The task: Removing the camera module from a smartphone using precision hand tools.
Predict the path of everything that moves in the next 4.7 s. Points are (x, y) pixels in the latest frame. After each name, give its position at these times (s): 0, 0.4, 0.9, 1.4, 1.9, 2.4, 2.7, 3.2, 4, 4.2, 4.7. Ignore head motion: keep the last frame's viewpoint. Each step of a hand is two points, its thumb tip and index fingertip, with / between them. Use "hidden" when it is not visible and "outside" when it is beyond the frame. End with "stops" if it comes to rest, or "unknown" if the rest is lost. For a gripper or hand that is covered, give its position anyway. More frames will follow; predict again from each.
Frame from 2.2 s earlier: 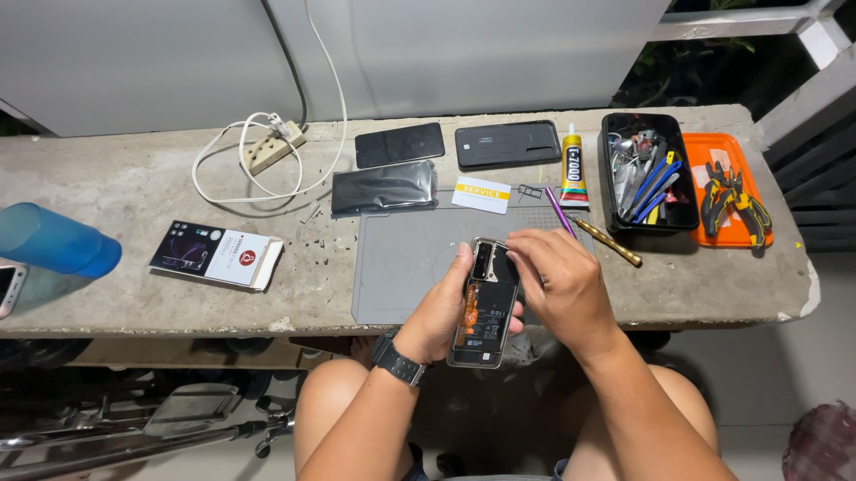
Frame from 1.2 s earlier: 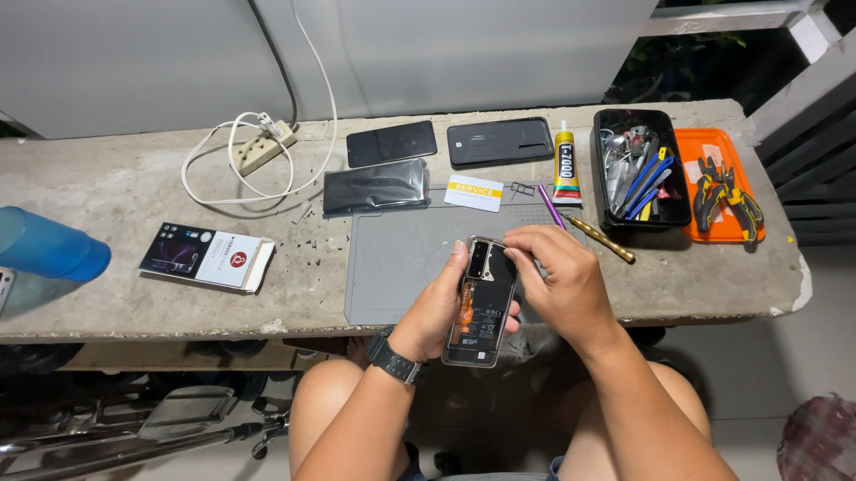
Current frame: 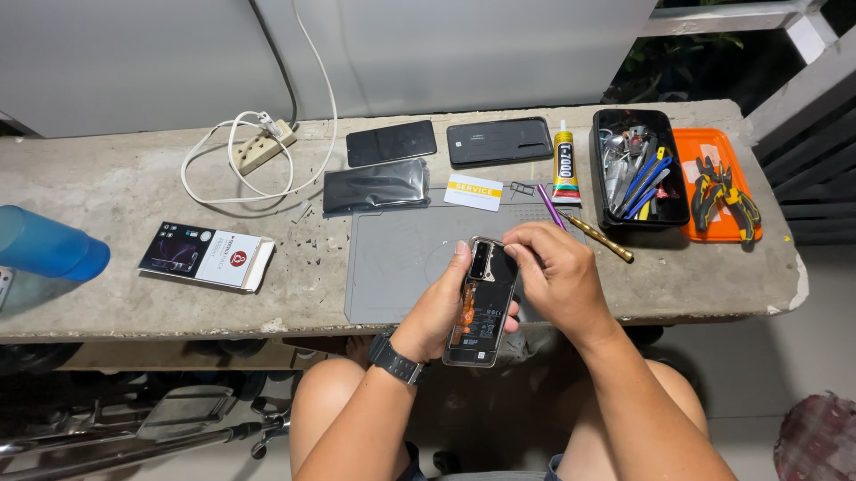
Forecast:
smartphone with exposed internals: (480, 302) (480, 304) (480, 304) (480, 303) (480, 302) (478, 298) (475, 281) (449, 258) (449, 255) (449, 255) (478, 269)
thin metal tweezers: (538, 261) (539, 259) (541, 258) (541, 256) (536, 258) (536, 254) (534, 251) (475, 256) (470, 261) (491, 250) (520, 237)
left hand: (469, 247)/(512, 276) (467, 246)/(513, 280) (467, 248)/(512, 282) (467, 247)/(512, 280) (467, 244)/(514, 277) (462, 243)/(510, 275) (431, 234)/(500, 256) (401, 226)/(459, 207) (399, 224)/(454, 205) (398, 222)/(455, 200) (437, 230)/(498, 220)
right hand: (510, 242)/(503, 245) (512, 242)/(505, 246) (512, 242)/(507, 247) (513, 240)/(507, 245) (513, 246)/(509, 244) (514, 246)/(512, 235) (510, 246)/(512, 237) (458, 238)/(437, 225) (449, 241)/(421, 235) (464, 227)/(441, 221) (499, 225)/(492, 213)

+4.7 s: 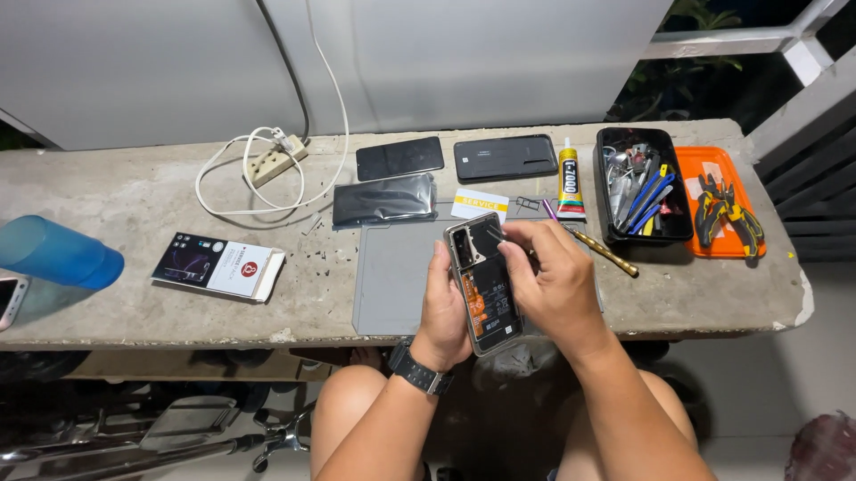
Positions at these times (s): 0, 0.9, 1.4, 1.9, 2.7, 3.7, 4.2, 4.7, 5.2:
smartphone with exposed internals: (484, 283) (500, 291) (495, 290) stops
thin metal tweezers: (526, 253) (533, 262) (535, 264) (529, 262) (539, 263) stops
left hand: (444, 244)/(504, 236) (470, 251)/(522, 241) (462, 252)/(515, 243) (463, 254)/(515, 242) (463, 251)/(523, 261) (463, 252)/(522, 258) (466, 252)/(525, 265) (463, 252)/(520, 258) (462, 253)/(519, 261)

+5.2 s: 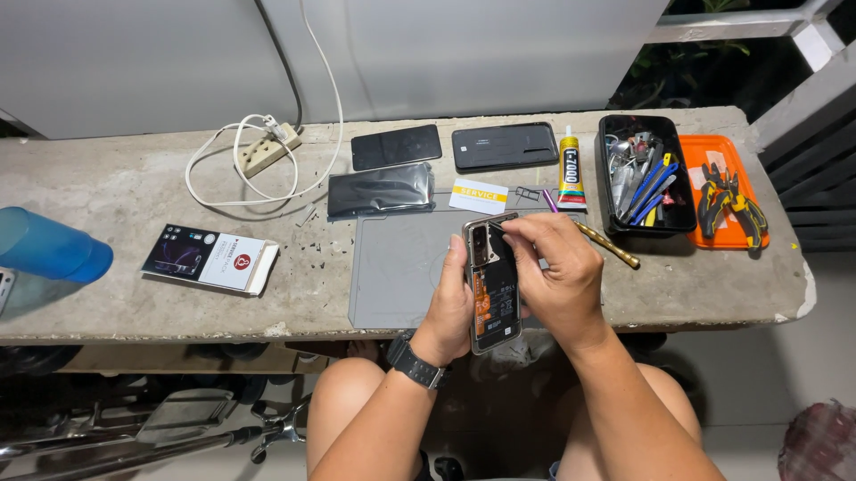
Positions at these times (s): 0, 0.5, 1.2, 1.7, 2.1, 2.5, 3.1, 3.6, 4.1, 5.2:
smartphone with exposed internals: (492, 285) (493, 284) (493, 283) (494, 285) (495, 287) (473, 275) (446, 280) (455, 284) (499, 280) (493, 263)
thin metal tweezers: (538, 255) (539, 256) (535, 257) (537, 255) (542, 253) (532, 232) (558, 248) (584, 250) hidden hidden
left hand: (460, 243)/(518, 251) (459, 237)/(521, 247) (463, 254)/(517, 250) (463, 247)/(522, 257) (466, 244)/(523, 258) (429, 225)/(501, 233) (446, 234)/(461, 256) (480, 255)/(463, 244) (544, 291)/(496, 213) (520, 228)/(484, 210)
right hand: (509, 229)/(502, 226) (514, 228)/(506, 228) (508, 231)/(501, 227) (511, 227)/(504, 227) (517, 225)/(510, 227) (536, 222)/(526, 217) (535, 238)/(528, 232) (560, 240)/(554, 237) (652, 261)/(644, 269) (559, 257)/(553, 257)

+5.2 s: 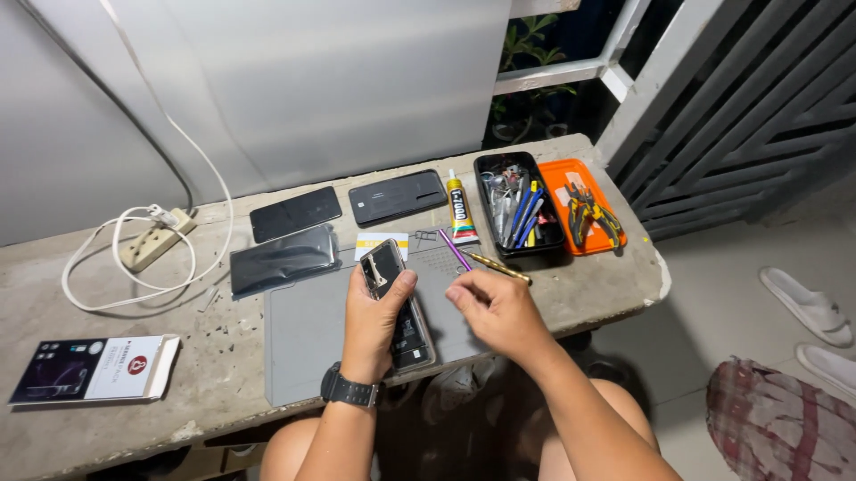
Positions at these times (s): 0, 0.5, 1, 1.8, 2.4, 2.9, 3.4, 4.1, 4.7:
smartphone with exposed internals: (400, 306) (388, 309) (387, 305) (344, 301) (336, 304) (363, 310) (391, 316) (408, 319) (413, 323)
thin metal tweezers: hidden hidden hidden (418, 281) (430, 285) (421, 292) (442, 289) stops
left hand: (415, 269)/(385, 257) (386, 283)/(354, 263) (386, 287)/(383, 279) (344, 270)/(347, 270) (302, 263)/(321, 282) (333, 274)/(350, 302) (371, 284)/(385, 307) (405, 306)/(403, 292) (412, 314)/(408, 294)
right hand: (455, 289)/(451, 289) (416, 309)/(405, 308) (407, 308)/(400, 303) (414, 295)/(402, 256) (425, 289)/(412, 267) (408, 292)/(399, 272) (425, 276)/(418, 262) (429, 272)/(417, 269) (427, 273)/(413, 271)

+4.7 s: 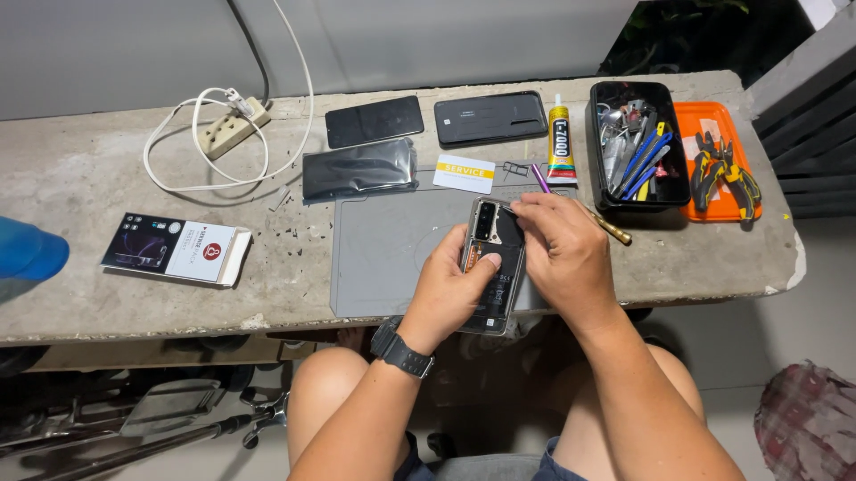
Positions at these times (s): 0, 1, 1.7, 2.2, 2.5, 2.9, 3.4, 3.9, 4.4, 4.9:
smartphone with exposed internals: (492, 266) (424, 220) (413, 217) (434, 207) (436, 213) (451, 225) stops
thin metal tweezers: (540, 238) (504, 262) (501, 251) (492, 266) (483, 280) (462, 294) (466, 299) (468, 297) hidden hidden
left hand: (494, 256)/(492, 234) (374, 196)/(408, 180) (365, 192)/(403, 178) (394, 196)/(457, 190) (408, 197)/(456, 200) (432, 206)/(468, 215) (437, 201)/(471, 222) stops
right hand: (523, 215)/(509, 210) (485, 261)/(476, 250) (485, 253)/(478, 237) (467, 267)/(458, 255) (471, 270)/(444, 250) (444, 272)/(422, 266) (440, 277)/(421, 279) (445, 273)/(424, 276) stops

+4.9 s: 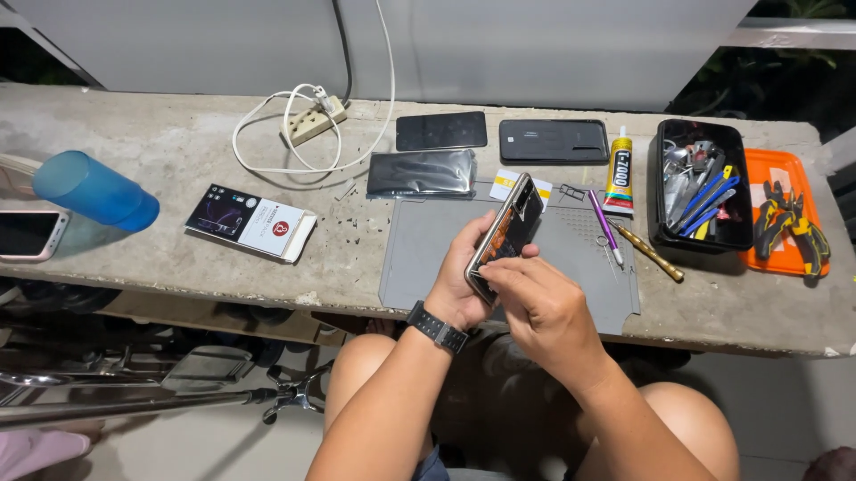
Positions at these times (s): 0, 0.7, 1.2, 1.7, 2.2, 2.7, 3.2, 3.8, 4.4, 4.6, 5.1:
thin metal tweezers: hidden hidden hidden (520, 293) (513, 296) (514, 296) (519, 303) (517, 298) (516, 296) (518, 298) (563, 251)
left hand: (491, 208)/(525, 233) (488, 208)/(525, 229) (493, 209)/(526, 233) (501, 212)/(523, 229) (509, 220)/(535, 226) (507, 224)/(530, 229) (500, 215)/(526, 213) (497, 219)/(524, 220) (493, 215)/(524, 218) (495, 214)/(525, 216) (480, 203)/(524, 216)
right hand: (498, 275)/(476, 275) (495, 273)/(475, 273) (496, 277)/(475, 277) (503, 271)/(484, 261) (501, 283)/(494, 286) (502, 282)/(493, 285) (504, 288)/(498, 293) (505, 283)/(496, 289) (504, 281)/(495, 287) (503, 285)/(494, 286) (545, 240)/(539, 235)

